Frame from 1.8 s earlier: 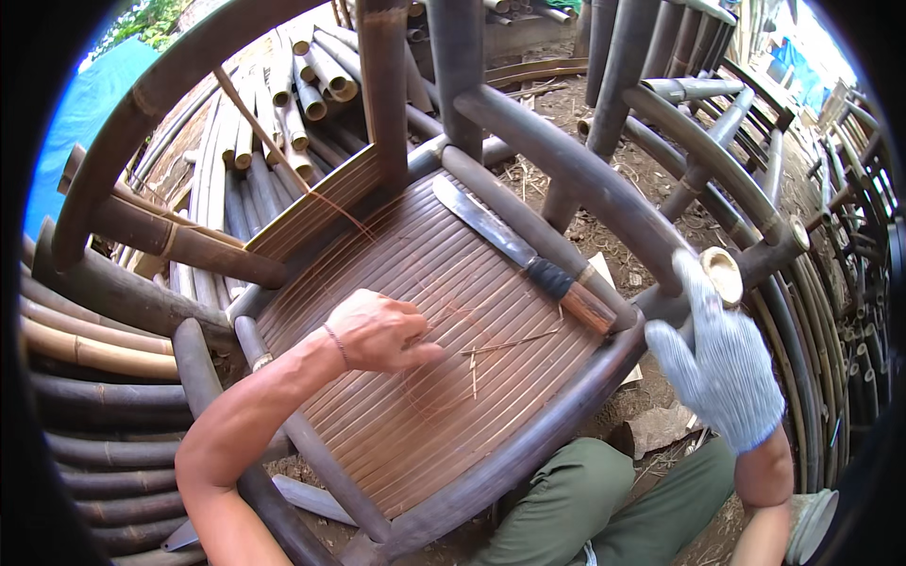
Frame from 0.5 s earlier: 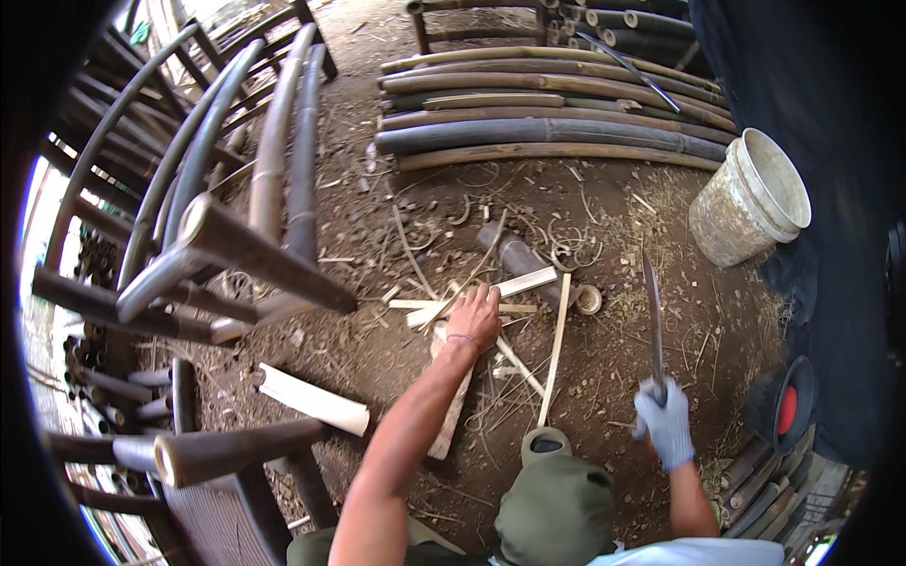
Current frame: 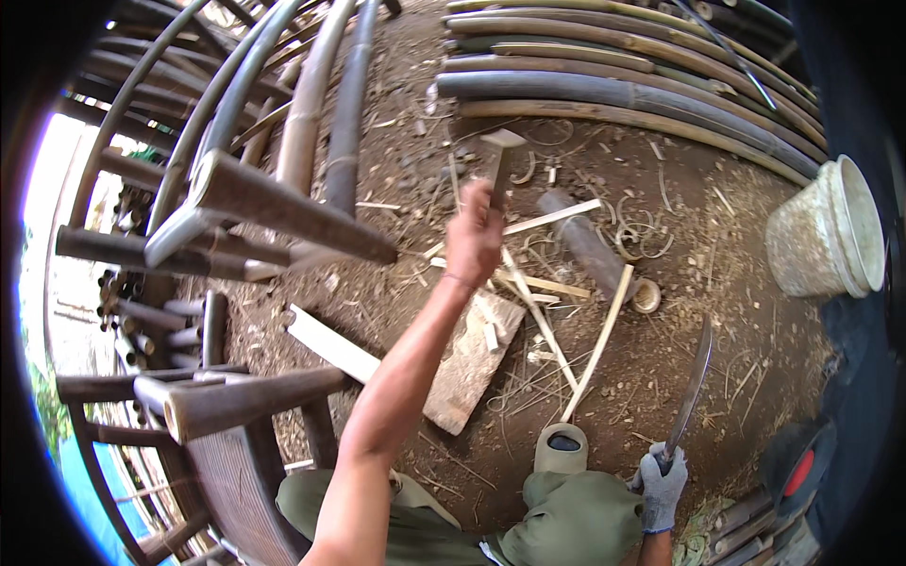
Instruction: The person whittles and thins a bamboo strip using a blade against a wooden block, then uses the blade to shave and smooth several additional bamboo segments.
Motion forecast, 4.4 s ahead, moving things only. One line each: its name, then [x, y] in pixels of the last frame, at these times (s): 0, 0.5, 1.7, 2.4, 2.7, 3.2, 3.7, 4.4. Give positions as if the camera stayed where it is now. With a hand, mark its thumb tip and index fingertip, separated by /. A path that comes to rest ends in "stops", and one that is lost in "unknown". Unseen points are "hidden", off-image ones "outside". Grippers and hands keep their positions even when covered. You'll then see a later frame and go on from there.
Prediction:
machete with wooden handle: [691, 396] [517, 302] [394, 352] [475, 326] [482, 338] [583, 337] [447, 370] [534, 263]
bamboo slat with dark skin: [500, 177] [394, 308] [413, 348] [431, 333] [439, 330] [445, 328] [435, 339] [499, 405]
left hand: [495, 206]/[497, 192] [393, 315]/[384, 304] [423, 355]/[396, 330] [537, 267]/[508, 211] [449, 306]/[429, 272] [415, 373]/[408, 363] [456, 414]/[455, 402] [478, 498]/[476, 475]
right hand: [646, 457]/[655, 452] [547, 388]/[555, 357] [456, 410]/[469, 382] [493, 341]/[518, 325] [509, 380]/[528, 378] [590, 386]/[599, 364] [486, 396]/[507, 374] [561, 298]/[577, 313]

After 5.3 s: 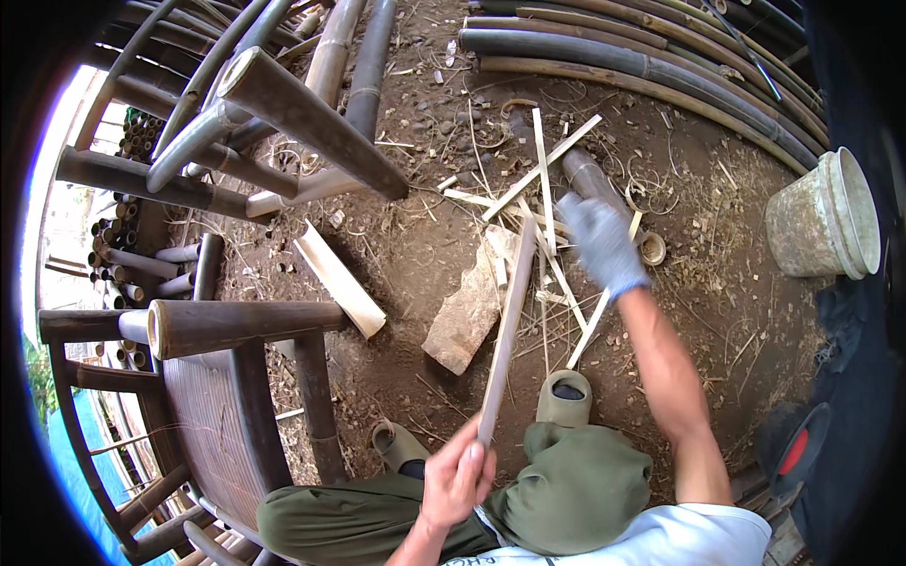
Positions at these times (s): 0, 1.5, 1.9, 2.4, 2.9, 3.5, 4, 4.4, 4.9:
machete with wooden handle: [549, 177] [537, 185] [453, 347] [538, 240] [608, 203] [531, 237] [438, 258] [447, 259] [451, 239]
bamboo slat with dark skin: [507, 333] [492, 344] [467, 276] [508, 339] [485, 351] [408, 257] [453, 287] [461, 290] [452, 260]
left hand: [472, 436]/[479, 408] [473, 432]/[470, 410] [462, 365]/[467, 341] [484, 439]/[484, 406] [410, 428]/[408, 400] [406, 265]/[387, 244] [459, 295]/[439, 276] [462, 295]/[445, 277] [455, 282]/[431, 262]
right hand: [561, 215]/[572, 233] [555, 225]/[572, 249] [491, 370]/[518, 342] [560, 235]/[573, 249] [577, 248]/[573, 251] [548, 290]/[536, 296] [497, 340]/[492, 320] [508, 351]/[501, 333] [501, 317]/[515, 311]

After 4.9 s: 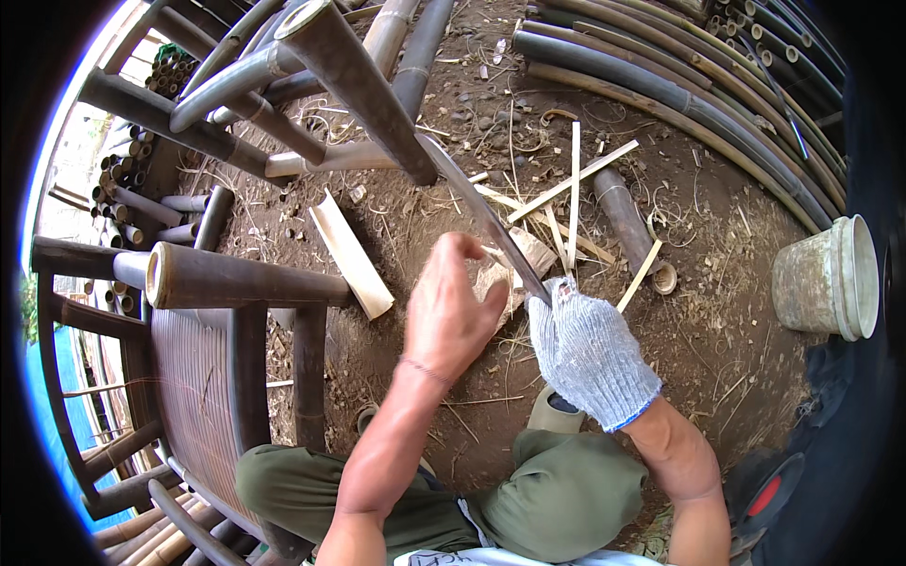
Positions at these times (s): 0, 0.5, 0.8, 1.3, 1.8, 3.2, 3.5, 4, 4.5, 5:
machete with wooden handle: [498, 233] [523, 266] [497, 236] [523, 244] [512, 288] [467, 337] [530, 260] [463, 353] [489, 325] [489, 328]
bamboo slat with dark skin: [494, 255] [503, 242] [507, 237] [583, 288] hidden [490, 316] [509, 359] [497, 299] [516, 345] [515, 326]
thin pale bamboo strip: hidden hidden hidden [623, 264] [592, 239] [586, 247] stops
left hand: [493, 277]/[473, 253] [587, 116]/[560, 106] [501, 147]/[487, 134] [611, 296]/[589, 296] [529, 328]/[532, 341] [476, 397]/[486, 396] [480, 440]/[489, 439] [475, 391]/[477, 377] [479, 432]/[482, 411] [491, 398]/[496, 377]
right hand: [535, 320]/[547, 316] [530, 289]/[542, 295] [523, 276]/[531, 282] [573, 345]/[576, 340] [532, 332]/[541, 330] [505, 363]/[538, 350] [572, 296]/[591, 307] [500, 383]/[535, 366] [539, 344]/[566, 336] [521, 373]/[552, 359]

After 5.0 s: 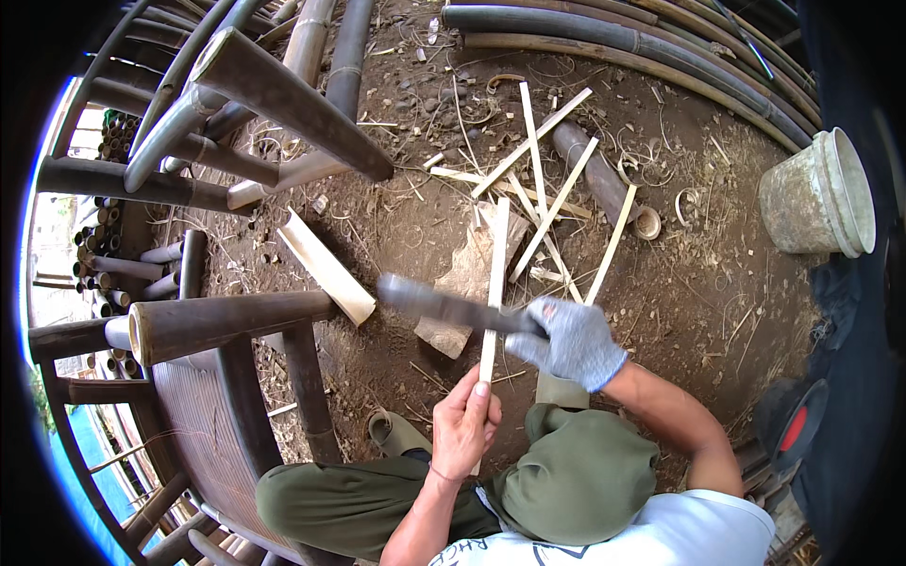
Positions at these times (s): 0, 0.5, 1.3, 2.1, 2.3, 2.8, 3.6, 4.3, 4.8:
machete with wooden handle: [467, 311] [555, 223] [503, 249] [481, 261] [479, 243] [485, 243] [480, 252] [486, 224] [513, 218]
bamboo slat with dark skin: [494, 304] [423, 358] [478, 301] [480, 303] [476, 297] [482, 300] [481, 301] [196, 318] [133, 415]
left hand: [484, 382]/[486, 359] [436, 423]/[448, 407] [477, 357]/[475, 353] [478, 361]/[476, 360] [470, 352]/[467, 347] [480, 357]/[474, 353] [480, 349]/[487, 348] [221, 376]/[221, 333] [131, 388]/[141, 410]
right hand: [509, 351]/[540, 330] [576, 238]/[588, 257] [523, 309]/[539, 280] [504, 304]/[520, 289] [502, 298]/[520, 281] [505, 296]/[523, 287] [504, 298]/[519, 289] [514, 282]/[525, 269] [542, 266]/[550, 245]

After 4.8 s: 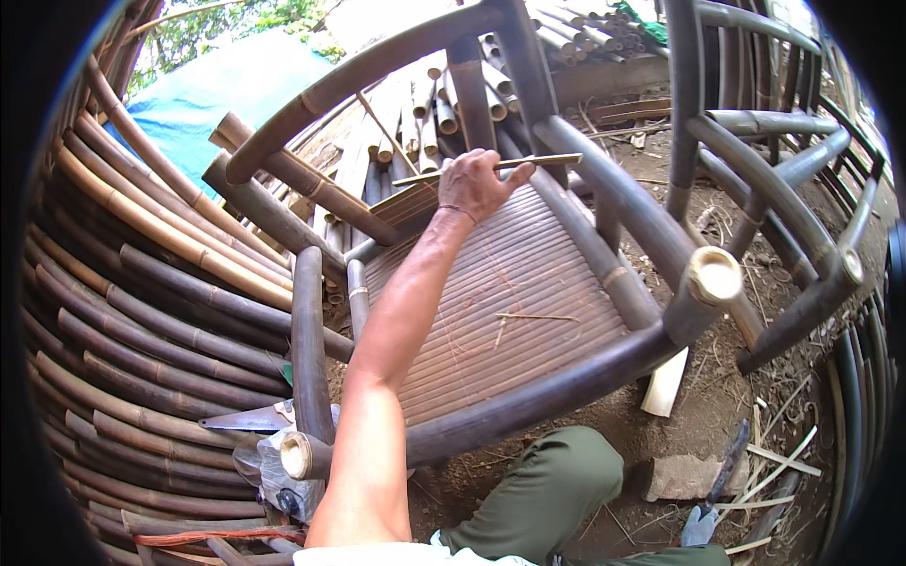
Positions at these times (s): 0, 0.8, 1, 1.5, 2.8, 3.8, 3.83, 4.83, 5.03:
bamboo slat with dark skin: [488, 167] [434, 157] [423, 154] [419, 154] [411, 179] [445, 170] [444, 171] [420, 176] [420, 176]
thin copper wire: hidden [465, 216] [465, 216] [465, 216] [465, 216] [463, 202] [451, 210] [424, 130] [416, 147]
left hand: [534, 170]/[494, 178] [454, 150]/[444, 147] [435, 152]/[426, 152] [452, 128]/[427, 142] [396, 230]/[382, 184] [448, 185]/[419, 164] [448, 184]/[420, 161] [397, 167]/[398, 143] [408, 161]/[402, 131]
right hand: [697, 510]/[711, 506] [708, 507]/[720, 507] [708, 506]/[719, 506] [718, 506]/[729, 504] [419, 142]/[423, 130] [481, 237]/[490, 247] [483, 234]/[492, 246] [464, 103]/[475, 103] [427, 141]/[428, 138]

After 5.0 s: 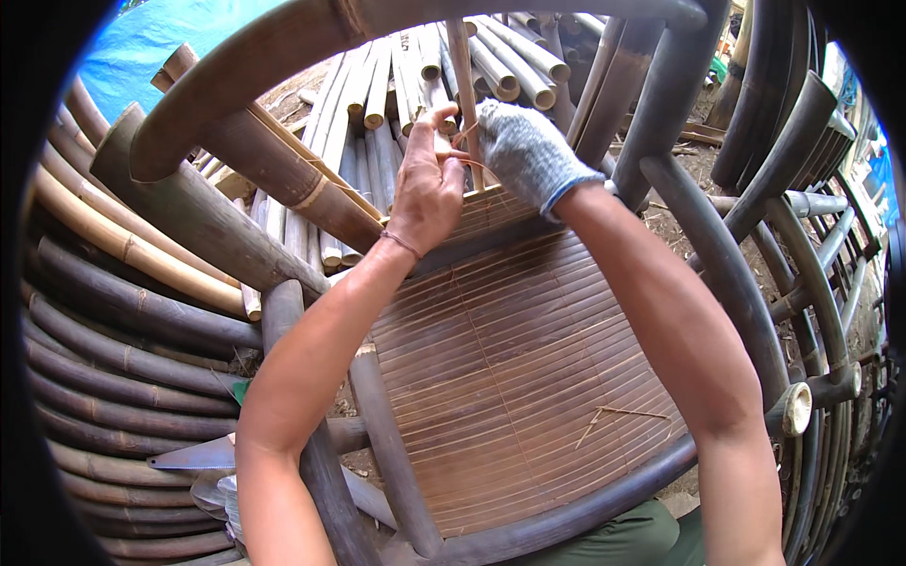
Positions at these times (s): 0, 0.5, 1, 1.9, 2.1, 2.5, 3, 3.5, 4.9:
machete with wooden handle: [719, 499] [719, 499] [719, 499] [719, 499] [740, 506] [787, 517] [408, 180] [440, 224] [643, 285]
thin copper wire: [464, 141] [474, 157] [492, 250] [470, 220] [483, 215] [507, 207] [507, 207] [507, 207] [478, 203]
left hand: [444, 161]/[445, 109] [447, 164]/[446, 173] [463, 221]/[466, 192] [477, 164]/[463, 145] [450, 179]/[436, 151] [354, 332]/[350, 310] [379, 352]/[376, 349] [376, 327]/[375, 323] [492, 263]/[489, 255]
right hand: [481, 136]/[479, 130] [530, 146]/[525, 131] [533, 339]/[537, 332] [680, 542]/[692, 544] [673, 540]/[670, 541] [805, 501]/[800, 479] [461, 300]/[470, 268] [488, 312]/[494, 280] [664, 367]/[677, 344]

